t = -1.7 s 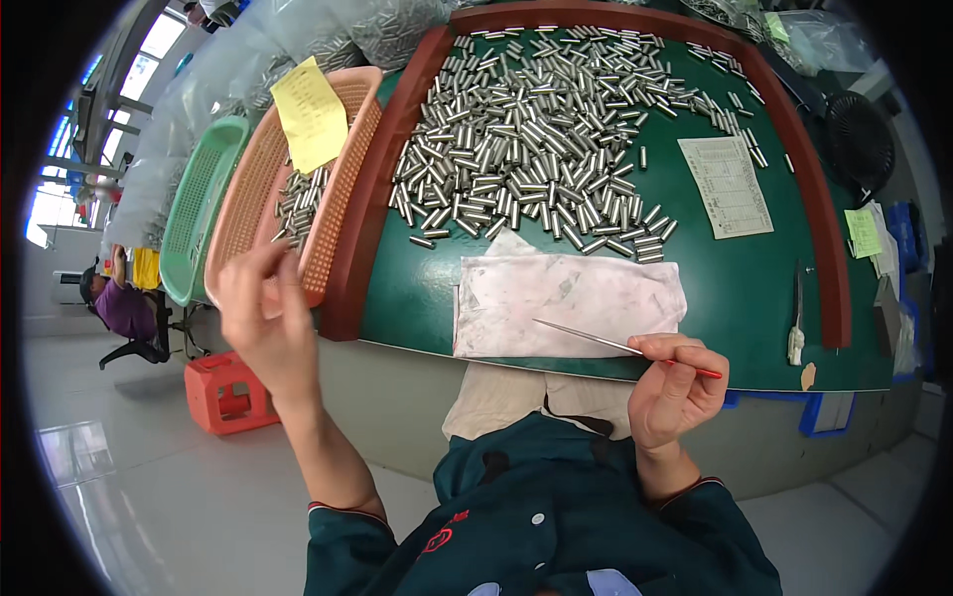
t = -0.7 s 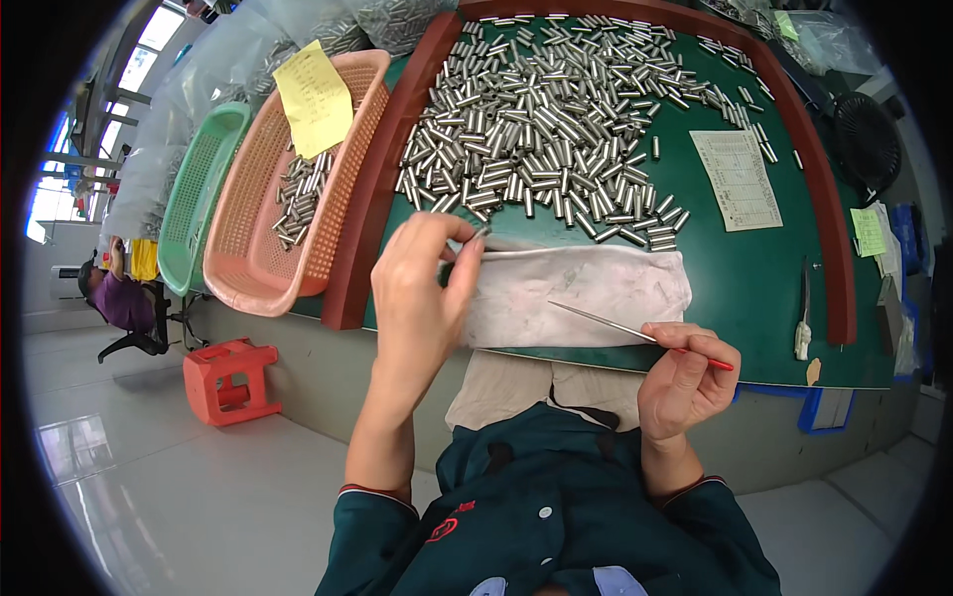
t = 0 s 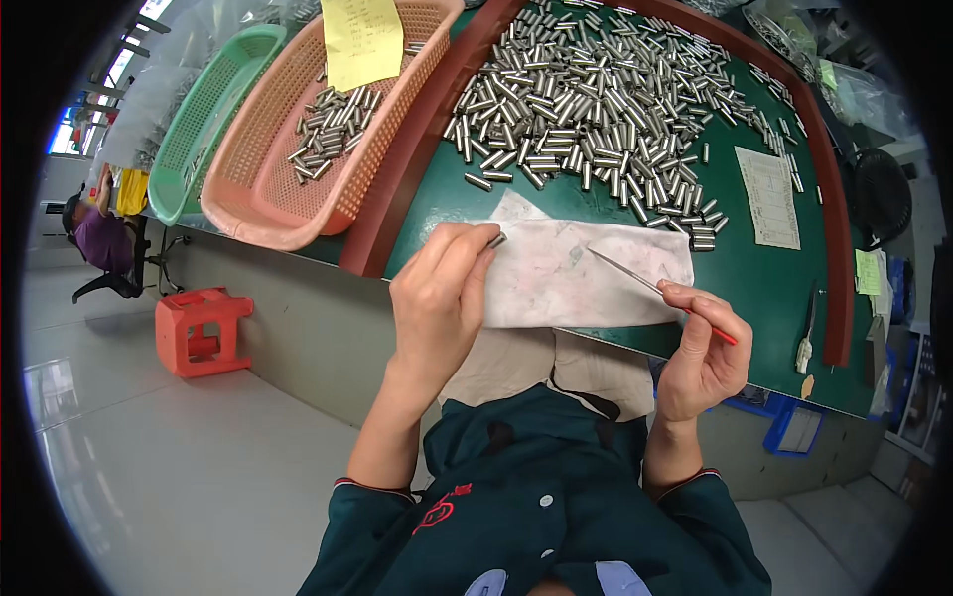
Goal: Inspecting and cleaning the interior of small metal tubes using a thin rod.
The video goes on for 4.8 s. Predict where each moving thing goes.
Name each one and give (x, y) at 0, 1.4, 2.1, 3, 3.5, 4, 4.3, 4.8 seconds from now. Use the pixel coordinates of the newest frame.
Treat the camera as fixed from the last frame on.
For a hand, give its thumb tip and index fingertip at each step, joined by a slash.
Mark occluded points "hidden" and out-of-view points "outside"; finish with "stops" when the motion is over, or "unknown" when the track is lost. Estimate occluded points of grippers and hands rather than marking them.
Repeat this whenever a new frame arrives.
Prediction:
thin metal rod with red handle: (663, 294) (539, 308) (404, 344) (403, 351) (490, 249) (654, 228) (670, 308) (552, 369)
stained white cloth: (581, 274) (533, 277) (404, 422) (387, 418) (456, 338) (592, 283) (598, 287) (598, 264)
small metal tube: (494, 241) (494, 349) hidden hidden hidden hidden hidden (434, 350)
left hand: (481, 250)/(486, 235) (508, 336)/(506, 359) (353, 445)/(359, 405) (344, 437)/(351, 399) (468, 401)/(453, 299) (531, 350)/(542, 327) (559, 309)/(542, 261) (437, 369)/(448, 327)
right hand: (691, 313)/(694, 300) (585, 335)/(570, 321) (402, 339)/(402, 340) (406, 342)/(403, 347) (566, 291)/(565, 277) (697, 252)/(698, 251) (709, 325)/(712, 326) (620, 398)/(619, 381)

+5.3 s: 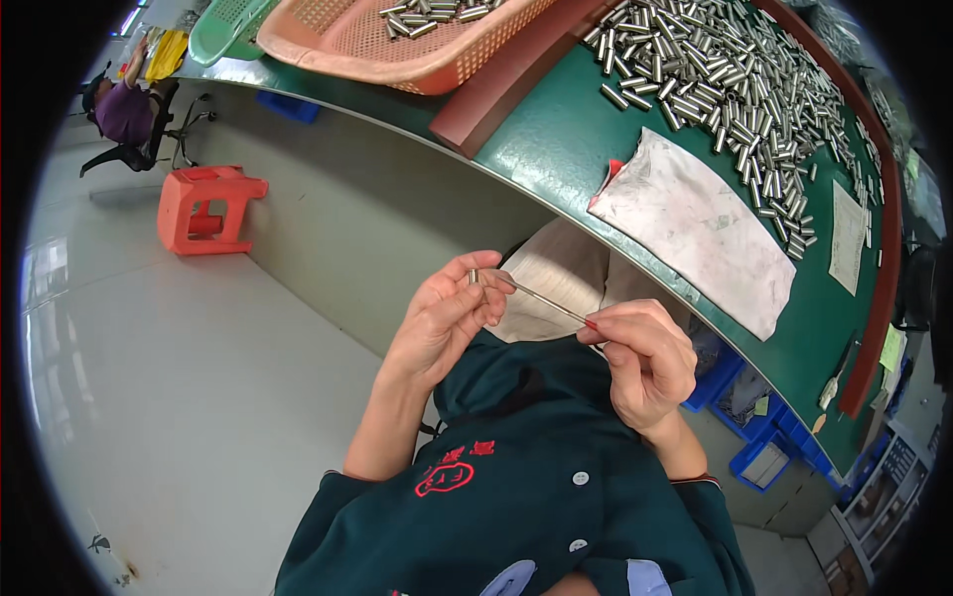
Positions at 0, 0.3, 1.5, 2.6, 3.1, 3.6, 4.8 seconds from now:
thin metal rod with red handle: (567, 311) (572, 310) (530, 311) (518, 313) (507, 310) (503, 295) (481, 296)
small metal tube: (474, 279) (472, 277) (454, 273) (439, 267) (443, 258) (447, 250) (435, 264)
left hand: (477, 282)/(492, 257) (473, 285)/(496, 254) (437, 254)/(452, 250) (447, 258)/(458, 249) (455, 262)/(467, 251) (445, 255)/(455, 244) (435, 272)/(430, 261)
right hand: (587, 340)/(599, 326) (593, 340)/(607, 325) (553, 345)/(563, 329) (538, 353)/(548, 336) (521, 339)/(523, 319) (516, 327)/(516, 309) (484, 323)/(491, 293)

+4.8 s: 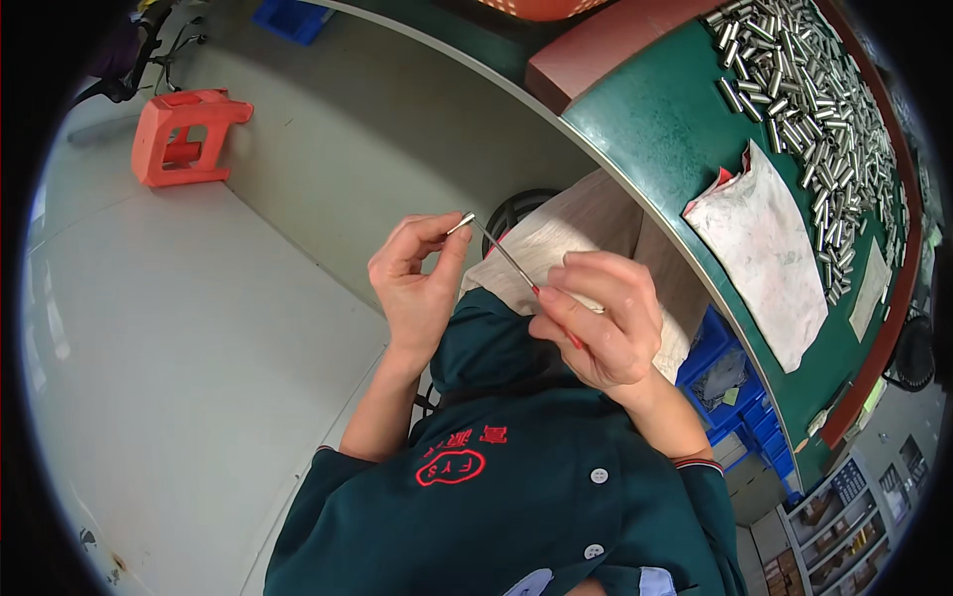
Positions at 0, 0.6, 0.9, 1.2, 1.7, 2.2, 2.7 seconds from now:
thin metal rod with red handle: (532, 285) (523, 264) (540, 274) (537, 275) (533, 275) (534, 292) (521, 298)
small metal tube: (460, 223) (446, 210) (456, 212) (464, 216) stops
left hand: (459, 234)/(455, 220) (448, 221)/(441, 211) (430, 210)/(449, 208) (439, 215)/(456, 216) (440, 219)/(456, 219) (447, 227)/(461, 223) (451, 223)/(467, 217)
right hand: (526, 314)/(550, 287) (542, 316)/(555, 306) (568, 320)/(586, 317) (553, 317)/(574, 313) (548, 317)/(567, 310) (531, 314)/(550, 306) (530, 332)/(549, 330)

